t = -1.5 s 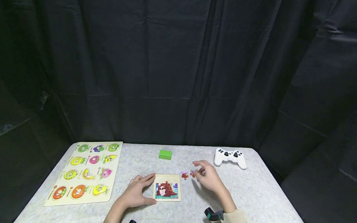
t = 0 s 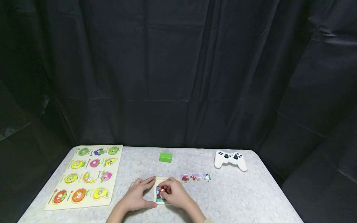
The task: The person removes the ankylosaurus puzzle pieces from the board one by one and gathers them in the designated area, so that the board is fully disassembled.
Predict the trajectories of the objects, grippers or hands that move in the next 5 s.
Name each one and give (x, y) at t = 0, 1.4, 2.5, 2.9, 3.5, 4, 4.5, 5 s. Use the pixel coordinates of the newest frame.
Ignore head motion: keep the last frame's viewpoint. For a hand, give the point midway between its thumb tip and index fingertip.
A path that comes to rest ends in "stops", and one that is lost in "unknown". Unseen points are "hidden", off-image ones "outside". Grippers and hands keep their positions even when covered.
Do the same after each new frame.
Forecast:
red, white and blue puzzle piece: (160, 190) (161, 190) (160, 190) (160, 190) (160, 190) (161, 186) (177, 176) (186, 186)
right hand: (167, 186) (167, 186) (168, 186) (168, 185) (168, 184) (168, 181) (183, 173) (193, 180)

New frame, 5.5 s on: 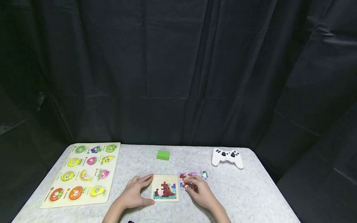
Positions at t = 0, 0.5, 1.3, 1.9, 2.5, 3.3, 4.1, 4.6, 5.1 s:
right hand: (191, 182) (191, 182) (190, 181) (189, 176) (174, 174) (169, 183) stops

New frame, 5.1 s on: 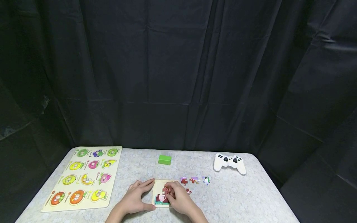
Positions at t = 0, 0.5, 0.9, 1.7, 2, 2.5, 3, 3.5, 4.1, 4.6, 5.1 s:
dark red cross-shaped puzzle piece: (166, 191) (166, 190) (166, 191) (166, 192) (166, 192) (165, 190) (171, 181) (199, 179) (198, 191) stops
right hand: (172, 187) (173, 187) (173, 187) (174, 187) (174, 187) (173, 185) (179, 177) (205, 177) (205, 187) stops

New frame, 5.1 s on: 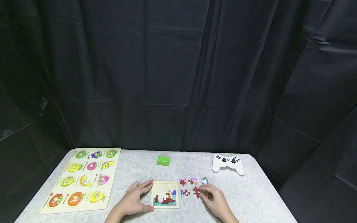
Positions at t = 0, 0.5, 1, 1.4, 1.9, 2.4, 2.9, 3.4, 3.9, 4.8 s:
right hand: (204, 188) (204, 188) (204, 185) (200, 180) (185, 177) (176, 186) (177, 190) stops

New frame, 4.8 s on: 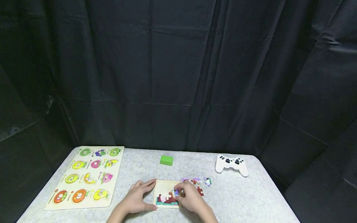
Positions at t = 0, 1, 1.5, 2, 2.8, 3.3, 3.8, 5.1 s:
blue, lilac and orange puzzle piece: (175, 193) (174, 192) (173, 192) (195, 182) (212, 190) stops
right hand: (181, 191) (181, 190) (181, 189) (202, 179) (218, 187) stops

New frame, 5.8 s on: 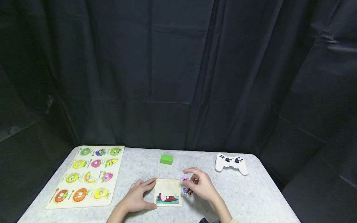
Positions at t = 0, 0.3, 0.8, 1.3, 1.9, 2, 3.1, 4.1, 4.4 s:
right hand: (189, 174) (173, 178) (168, 189) (167, 192) stops

